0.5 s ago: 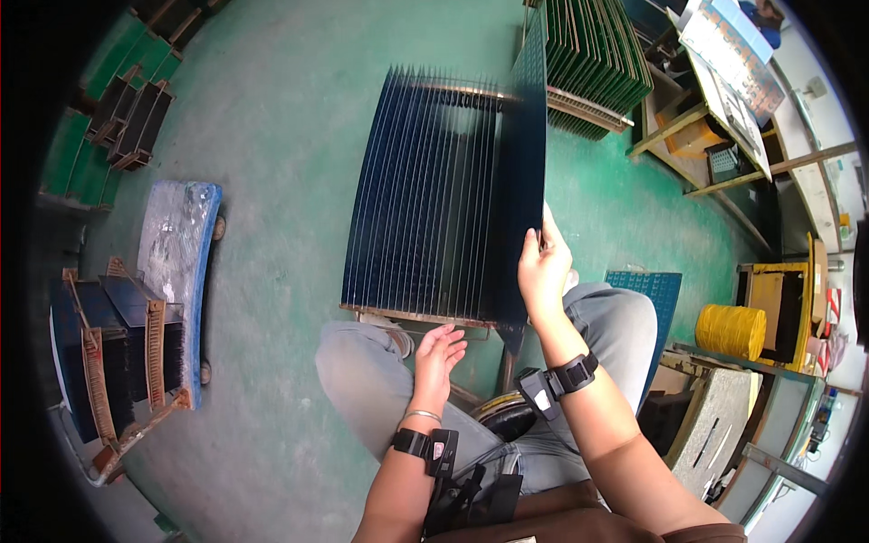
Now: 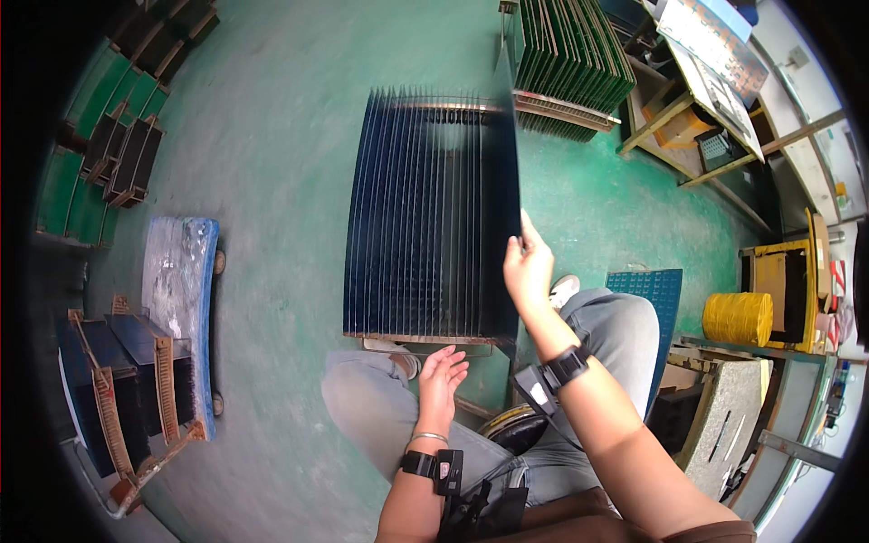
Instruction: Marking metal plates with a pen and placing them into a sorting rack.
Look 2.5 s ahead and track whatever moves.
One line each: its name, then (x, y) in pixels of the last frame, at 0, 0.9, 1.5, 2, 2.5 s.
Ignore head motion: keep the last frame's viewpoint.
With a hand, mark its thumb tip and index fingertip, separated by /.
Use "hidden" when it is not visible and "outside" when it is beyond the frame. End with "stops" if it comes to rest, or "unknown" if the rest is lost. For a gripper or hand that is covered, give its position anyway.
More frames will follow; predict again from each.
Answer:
blue patterned metal plate: (512, 204) (499, 203) (613, 262) (625, 318) (635, 331)
left hand: (447, 358)/(451, 348) (453, 355)/(459, 347) (437, 362)/(465, 366) (395, 411)/(428, 411) (385, 427)/(423, 417)
right hand: (514, 238)/(521, 206) (500, 270)/(508, 258) (720, 342)/(709, 345) (718, 357)/(692, 346) (705, 392)/(688, 356)

